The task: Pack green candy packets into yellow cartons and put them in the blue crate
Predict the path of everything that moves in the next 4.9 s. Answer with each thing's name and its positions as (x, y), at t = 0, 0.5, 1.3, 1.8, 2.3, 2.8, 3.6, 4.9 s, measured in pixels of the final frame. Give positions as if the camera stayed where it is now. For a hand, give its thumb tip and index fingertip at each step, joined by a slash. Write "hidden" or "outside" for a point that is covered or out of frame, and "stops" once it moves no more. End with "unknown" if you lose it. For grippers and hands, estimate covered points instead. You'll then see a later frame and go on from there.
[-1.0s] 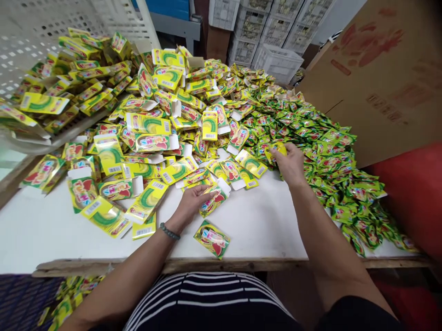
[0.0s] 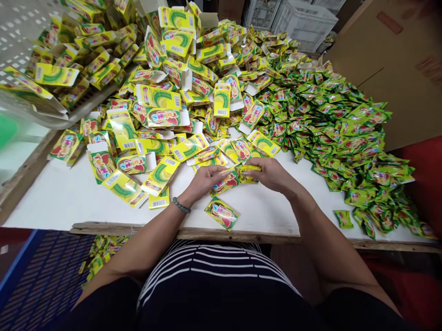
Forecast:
yellow-green candy packet: (247, 172) (239, 166) hidden hidden hidden hidden hidden hidden
left hand: (233, 176)/(233, 175) (233, 176)/(231, 170) (231, 175)/(227, 167) (228, 171)/(224, 165) (224, 166)/(219, 160) (230, 174)/(227, 162) (228, 171)/(219, 164) (232, 174)/(226, 166)
right hand: (244, 173)/(243, 173) (239, 168)/(241, 151) (233, 170)/(237, 158) (231, 170)/(233, 152) (231, 171)/(240, 157) (231, 173)/(231, 170) (232, 173)/(228, 169) (234, 178)/(231, 174)

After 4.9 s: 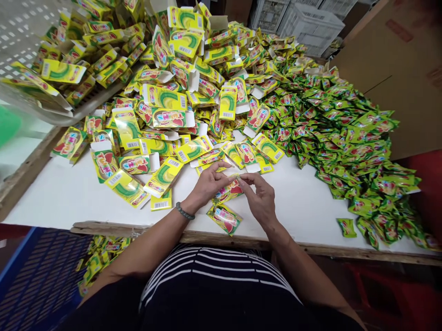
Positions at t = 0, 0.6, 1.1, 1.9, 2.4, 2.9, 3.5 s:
yellow watermelon carton: (229, 188) (222, 220) stops
yellow watermelon carton: (246, 153) (241, 156) (225, 186) (227, 171) (236, 179) (241, 181) (239, 187)
yellow candy packet: hidden hidden (236, 154) (246, 158) (252, 172) (250, 166) (248, 174)
left hand: (239, 178)/(232, 170) (229, 169)/(222, 169) (228, 180)/(224, 165) (226, 165)/(223, 159) (236, 174)/(233, 165) (248, 176)/(238, 165) (247, 178)/(239, 172)
right hand: (240, 183)/(237, 178) (241, 166)/(247, 153) (232, 148)/(229, 150) (250, 160)/(251, 165) (249, 174)/(257, 181) (347, 187)/(351, 180) (295, 188)/(295, 184)

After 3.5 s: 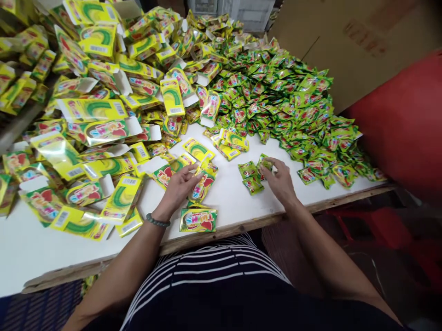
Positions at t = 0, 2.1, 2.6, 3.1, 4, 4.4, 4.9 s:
yellow watermelon carton: (201, 186) hidden hidden (190, 199) (191, 183) (190, 186) (194, 185)
bunch of green candy packets: (256, 174) hidden hidden hidden (245, 170) stops

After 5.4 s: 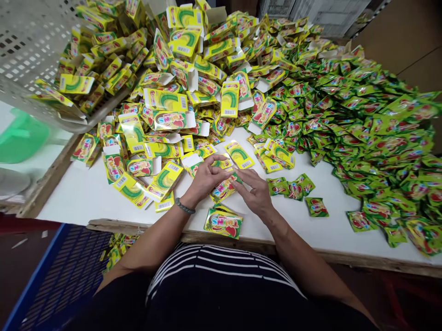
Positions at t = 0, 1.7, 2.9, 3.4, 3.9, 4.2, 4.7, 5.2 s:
yellow watermelon carton: (225, 186) (216, 232) stops
yellow watermelon carton: (238, 154) (228, 179) (233, 185) (228, 181) (230, 186) (230, 185) (229, 182) (225, 172)
green candy packet: hidden hidden (246, 167) (259, 162) (243, 174) (244, 172) hidden hidden
left hand: (235, 173)/(227, 162) (236, 173)/(231, 168) (240, 181)/(235, 178) (237, 176)/(227, 173) (242, 184)/(237, 178) (244, 185)/(239, 177) (241, 180)/(236, 173) (233, 165)/(225, 154)
right hand: (234, 182)/(229, 172) (258, 165)/(259, 166) (250, 165)/(248, 161) (256, 161)/(262, 158) (241, 177)/(242, 168) (239, 172)/(248, 164) (240, 172)/(238, 162) (237, 171)/(238, 163)

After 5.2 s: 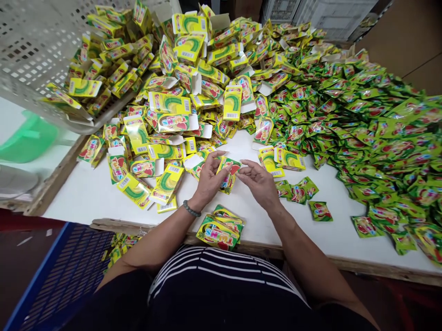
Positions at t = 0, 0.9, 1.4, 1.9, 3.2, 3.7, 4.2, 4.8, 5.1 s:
yellow watermelon carton: (228, 174) (229, 180) (231, 183) (234, 187) (236, 200) stops
yellow watermelon carton: (221, 160) (221, 160) (221, 160) (221, 160) (214, 152) (231, 175) (239, 181) (237, 181) (234, 184)
yellow candy packet: hidden hidden hidden hidden hidden (253, 164) (253, 175) (252, 171) (248, 173)
green candy packet: (283, 189) (283, 189) (283, 189) (283, 189) hidden hidden hidden (274, 184) (262, 174)
left hand: (236, 167)/(228, 156) (235, 169)/(222, 162) (239, 172)/(228, 164) (245, 181)/(236, 175) (215, 149)/(204, 146) (236, 169)/(232, 169) (246, 174)/(241, 173) (247, 176)/(239, 171) (246, 180)/(238, 174)
right hand: (240, 173)/(241, 164) (240, 173)/(236, 173) (243, 174)/(242, 173) (248, 168)/(242, 173) (222, 142)/(219, 145) (264, 159)/(259, 157) (262, 172)/(253, 173) (274, 186)/(278, 182) (264, 173)/(259, 170)

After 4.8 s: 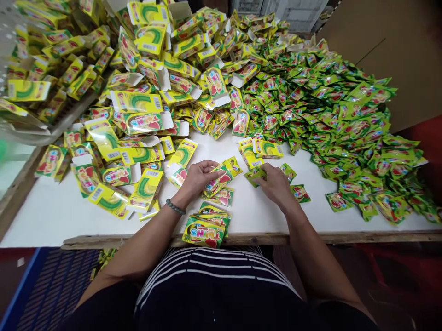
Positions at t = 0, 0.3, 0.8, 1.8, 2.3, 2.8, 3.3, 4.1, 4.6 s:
green candy packet: (256, 176) (242, 168) (230, 174) (225, 171) hidden hidden hidden hidden hidden
left hand: (227, 172)/(220, 168) (226, 176)/(220, 171) (229, 182)/(225, 176) (225, 176)/(221, 170) (217, 164)/(212, 154) (221, 169)/(211, 160) (226, 175)/(222, 165) (219, 167)/(218, 164) (217, 168)/(213, 163)
right hand: (256, 178)/(260, 173) (244, 166)/(239, 165) (229, 174)/(228, 161) (226, 169)/(230, 157) (223, 169)/(225, 164) (224, 168)/(219, 167) (228, 170)/(228, 169) (226, 176)/(219, 173) (218, 179)/(213, 165)

